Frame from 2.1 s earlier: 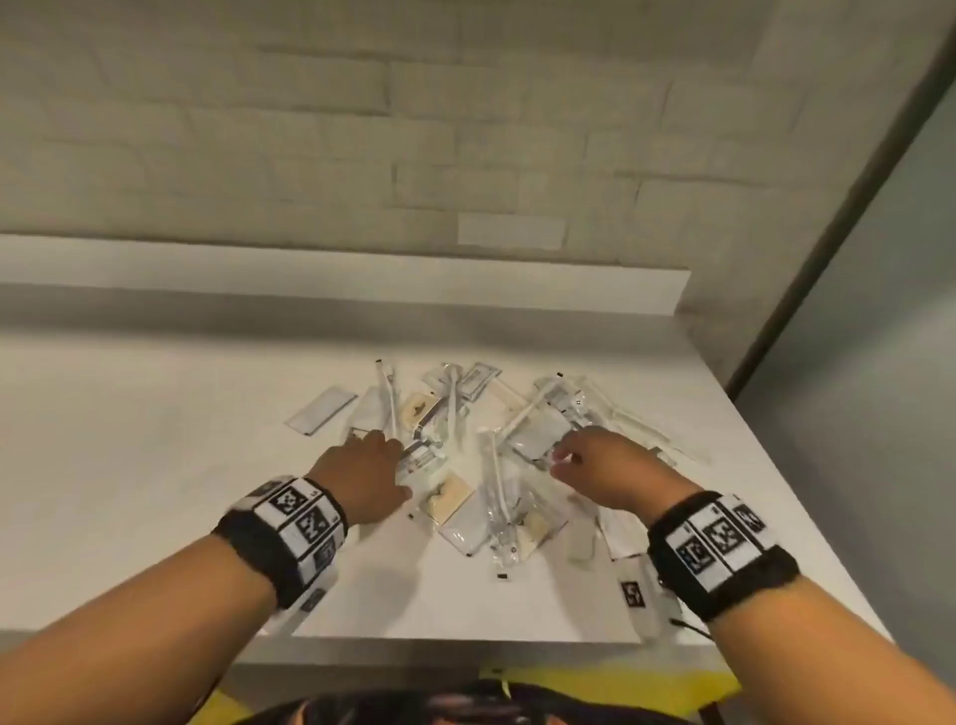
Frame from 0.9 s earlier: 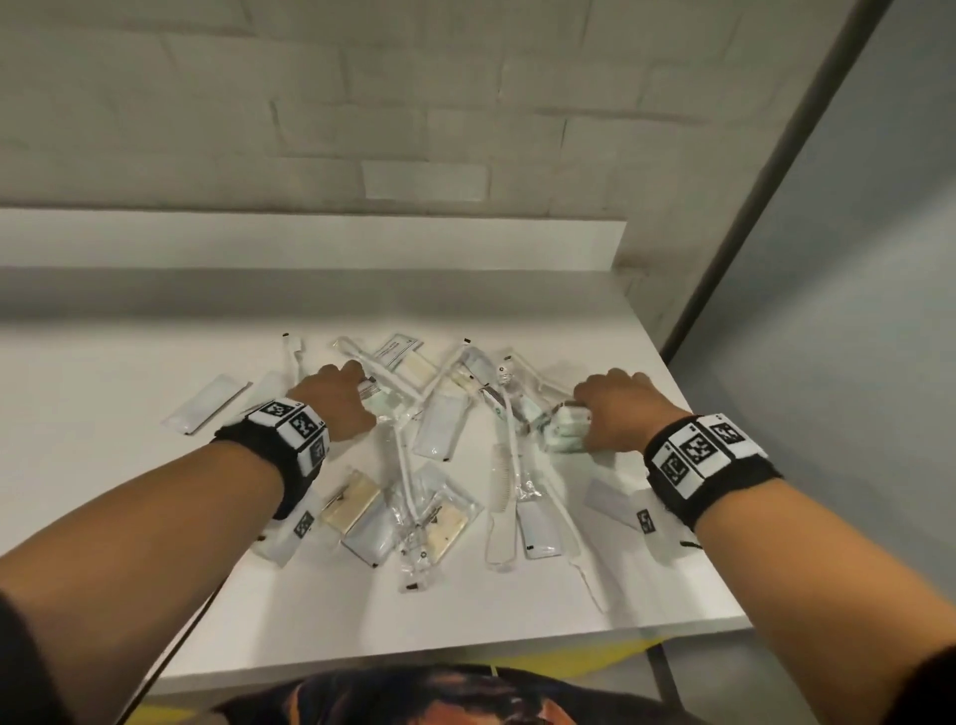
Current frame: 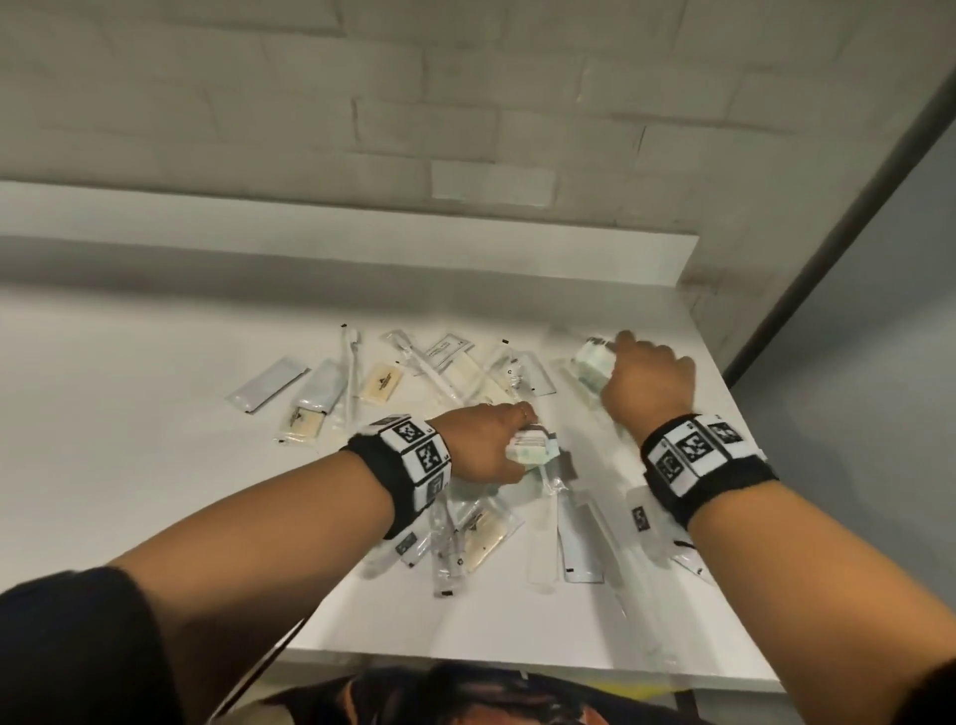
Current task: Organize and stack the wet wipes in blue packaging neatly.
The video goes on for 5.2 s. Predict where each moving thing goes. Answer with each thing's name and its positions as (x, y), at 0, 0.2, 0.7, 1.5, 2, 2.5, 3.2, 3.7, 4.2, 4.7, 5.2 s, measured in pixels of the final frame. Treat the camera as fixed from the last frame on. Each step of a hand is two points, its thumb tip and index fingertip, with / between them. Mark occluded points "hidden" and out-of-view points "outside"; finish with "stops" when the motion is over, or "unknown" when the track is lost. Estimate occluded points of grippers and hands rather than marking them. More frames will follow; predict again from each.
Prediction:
teal wet wipe pack: (532, 447) (467, 429) (180, 454) (92, 464) (82, 479) (53, 511) stops
teal wet wipe pack: (593, 365) (565, 332) (284, 449) (203, 492) (216, 443) (188, 458) (185, 464) (157, 477) stops
teal wet wipe pack: hidden hidden hidden hidden hidden (309, 443) (208, 428) (178, 432) (186, 441) (197, 443) (195, 442)
teal wet wipe pack: hidden hidden hidden hidden hidden hidden hidden hidden (256, 417) (270, 418) (216, 412)
left hand: (525, 472)/(536, 429) (477, 449)/(486, 407) (218, 482)/(230, 432) (172, 448)/(203, 438) (161, 455)/(184, 438) (182, 457)/(209, 421) (185, 463)/(214, 437) (168, 447)/(158, 407) (174, 444)/(192, 428) (185, 432)/(202, 425) (178, 432)/(203, 395)
right hand: (602, 376)/(619, 346) (568, 369)/(589, 326) (314, 461)/(311, 426) (216, 479)/(240, 482) (244, 466)/(253, 438) (282, 382)/(289, 361) (207, 417)/(221, 407) (190, 408)/(198, 402) (267, 450)/(283, 409) (269, 432)/(296, 409) (235, 392)/(232, 389)

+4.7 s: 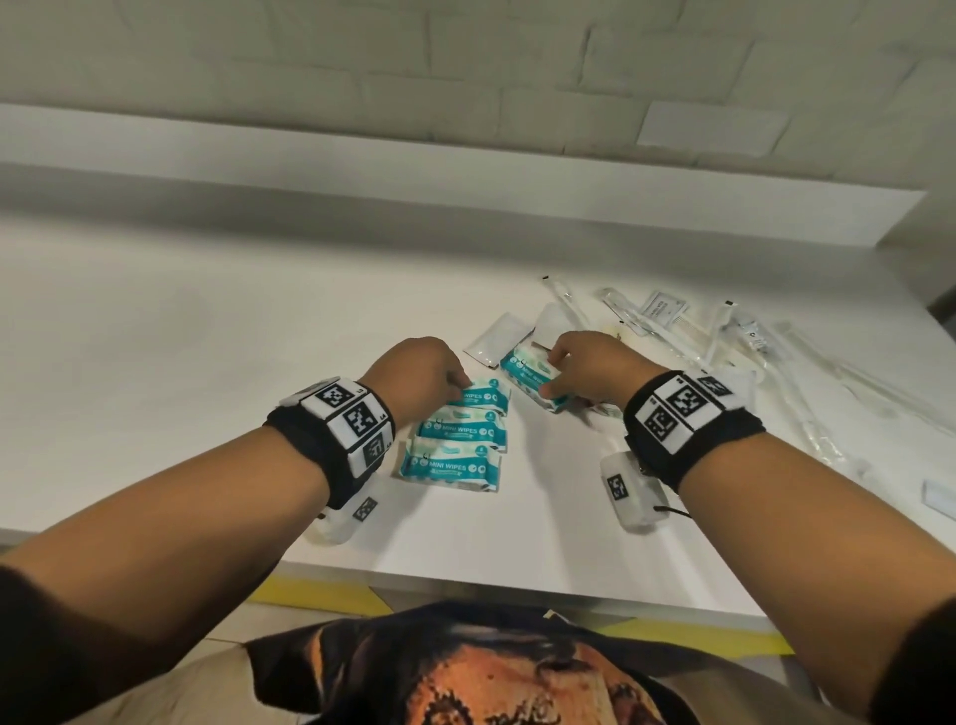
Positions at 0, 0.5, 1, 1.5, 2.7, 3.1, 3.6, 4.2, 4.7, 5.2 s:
teal wet wipe pack: (450, 468) (450, 468) (450, 468) (450, 468) (450, 468) (450, 468) (469, 431) (496, 282) (491, 270) (480, 273)
teal wet wipe pack: (462, 432) (462, 432) (462, 432) (462, 432) (462, 432) (462, 432) (482, 406) (503, 277) (498, 261) (483, 263)
teal wet wipe pack: (480, 398) (477, 397) (479, 397) (479, 397) (479, 397) (485, 400) (491, 382) (507, 266) (504, 247) (485, 243)
teal wet wipe pack: (532, 375) (478, 368) (485, 365) (487, 364) (485, 366) (485, 364) (465, 343) (486, 238) (485, 221) (489, 218)
teal wet wipe pack: hidden hidden (619, 404) (583, 412) (505, 328) (475, 340) (464, 324) (486, 232) (483, 212) (492, 205)
left hand: (463, 387)/(468, 380) (456, 386)/(468, 350) (457, 381)/(471, 363) (458, 388)/(470, 364) (457, 384)/(470, 362) (486, 394)/(477, 360) (460, 454)/(494, 355) (484, 303)/(509, 240) (482, 289)/(502, 228) (466, 148)/(494, 205)
right hand: (541, 390)/(552, 367) (490, 348)/(481, 344) (584, 342)/(562, 340) (576, 392)/(579, 392) (524, 339)/(520, 315) (508, 347)/(482, 335) (488, 365)/(475, 323) (501, 247)/(495, 229) (506, 223)/(499, 205) (523, 169)/(518, 210)

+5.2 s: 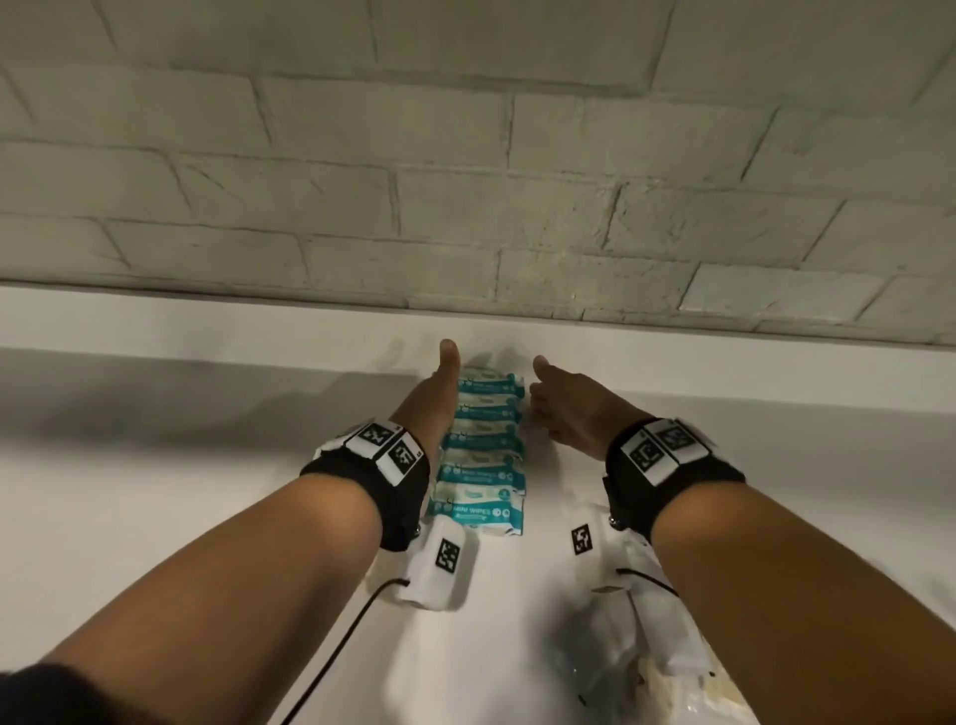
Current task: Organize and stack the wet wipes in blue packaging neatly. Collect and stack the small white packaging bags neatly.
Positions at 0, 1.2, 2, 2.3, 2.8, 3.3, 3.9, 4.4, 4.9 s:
teal wet wipe pack: (478, 513) (477, 510) (474, 504) (461, 497) stops
bunch of small white sachets: hidden hidden hidden hidden outside (838, 711) (854, 714) outside outside
left hand: (452, 336)/(493, 398) (419, 401)/(485, 441) (442, 404)/(476, 432) (622, 557)/(620, 537) outside/(563, 652) outside (724, 674)/(641, 621) (713, 712)/outside (763, 707)/(645, 673)
right hand: (533, 356)/(525, 393) (533, 409)/(514, 448) (497, 532)/(493, 434) (748, 588)/(717, 538) (898, 716)/(844, 689) outside/(829, 667) outside/(845, 673) outside/(856, 682) outside

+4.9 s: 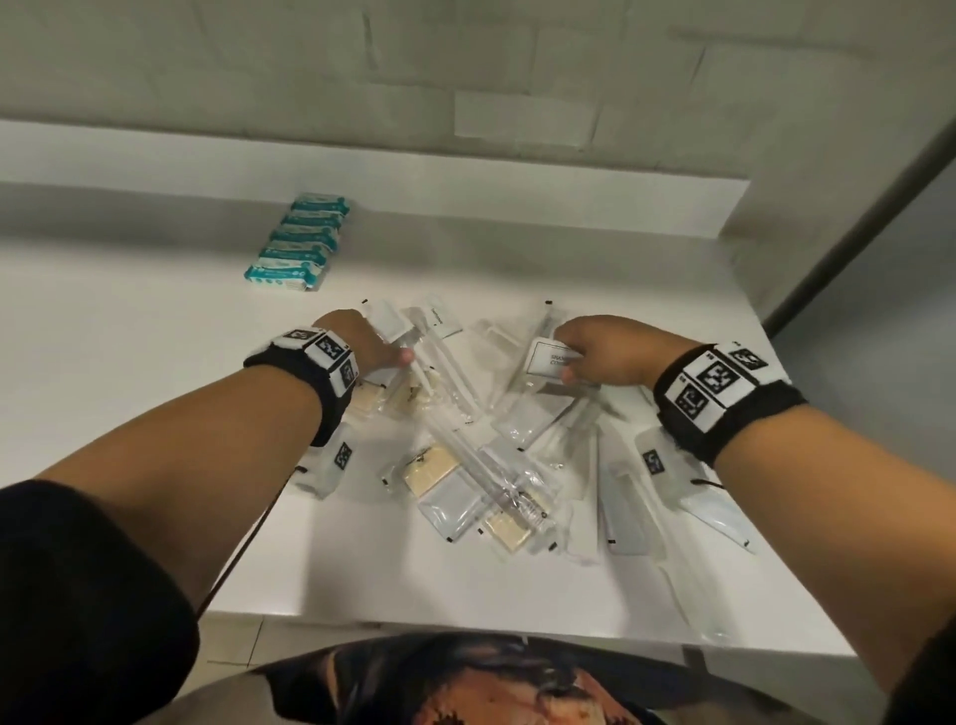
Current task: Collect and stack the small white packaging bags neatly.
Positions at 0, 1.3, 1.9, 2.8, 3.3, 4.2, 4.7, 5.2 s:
bunch of small white sachets: (550, 359) (587, 413) (577, 374) (398, 283) (411, 261) (442, 246) (426, 275) (430, 246)
left hand: (416, 352)/(361, 346) (492, 499)/(472, 453) (507, 450)/(488, 414) (414, 266)/(441, 267) (380, 237)/(431, 279) (431, 286)/(442, 279) (419, 293)/(422, 291) (428, 282)/(434, 296)
right hand: (561, 378)/(564, 370) (590, 435)/(598, 422) (560, 372)/(552, 383) (408, 285)/(437, 260) (429, 261)/(433, 236) (477, 233)/(492, 214) (464, 312)/(454, 279) (461, 254)/(451, 239)

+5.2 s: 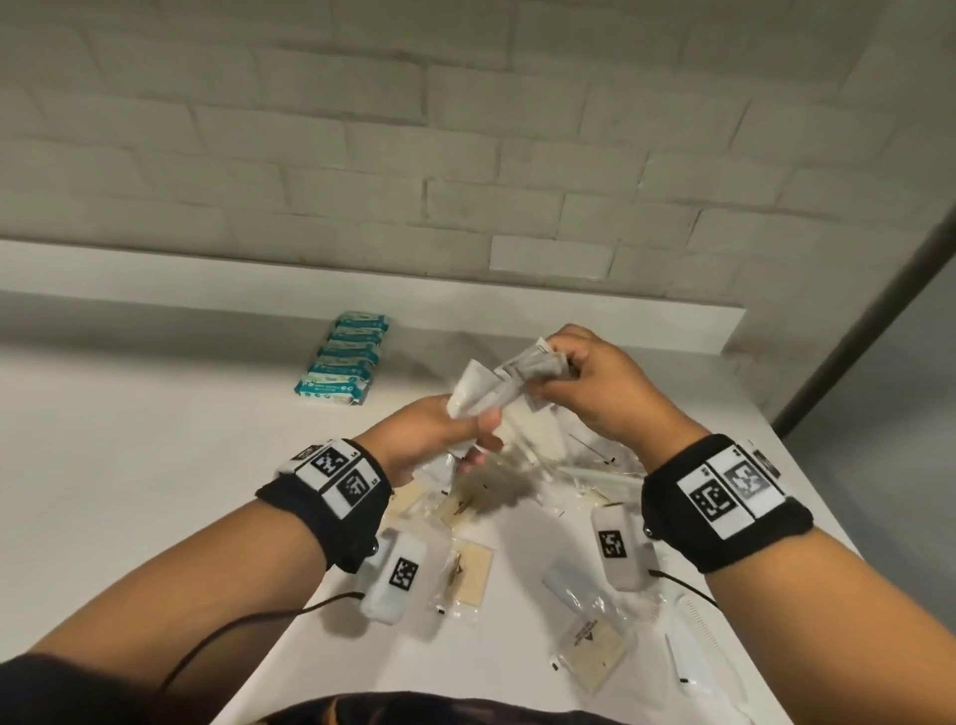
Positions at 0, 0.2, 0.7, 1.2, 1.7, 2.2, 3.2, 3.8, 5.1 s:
bunch of small white sachets: (505, 381) (494, 397) (519, 401) (523, 398) (589, 418) (517, 424) (546, 383) (495, 416) (483, 424)
left hand: (500, 412)/(496, 420) (469, 379)/(474, 375) (505, 394)/(509, 377) (480, 367)/(514, 412) (460, 372)/(461, 349) (448, 337)/(482, 360) (464, 358)/(476, 370) (513, 375)/(532, 375) (510, 390)/(528, 396)
right hand: (531, 387)/(525, 376) (567, 420)/(531, 419) (522, 426)/(510, 389) (534, 417)/(531, 386) (581, 438)/(568, 415) (508, 428)/(508, 390) (543, 382)/(536, 354) (488, 417)/(476, 387) (475, 473)/(472, 322)

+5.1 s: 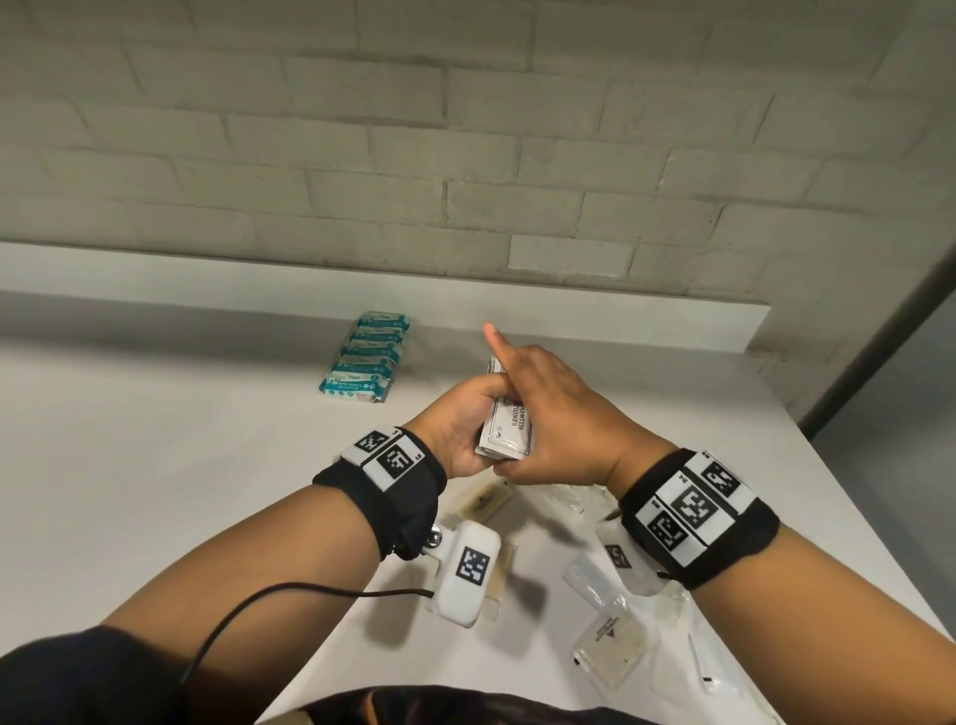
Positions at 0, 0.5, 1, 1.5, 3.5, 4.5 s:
bunch of small white sachets: (505, 420) (460, 387) (451, 356) (460, 343) (463, 315) (468, 333)
left hand: (531, 387)/(549, 393) (477, 371)/(488, 346) (441, 338)/(446, 340) (452, 352)/(450, 333) (443, 301)/(442, 305) (493, 461)/(489, 471)
right hand: (497, 468)/(494, 319) (465, 400)/(456, 401) (462, 362)/(466, 366) (471, 354)/(488, 354) (502, 330)/(501, 329) (648, 526)/(640, 511)

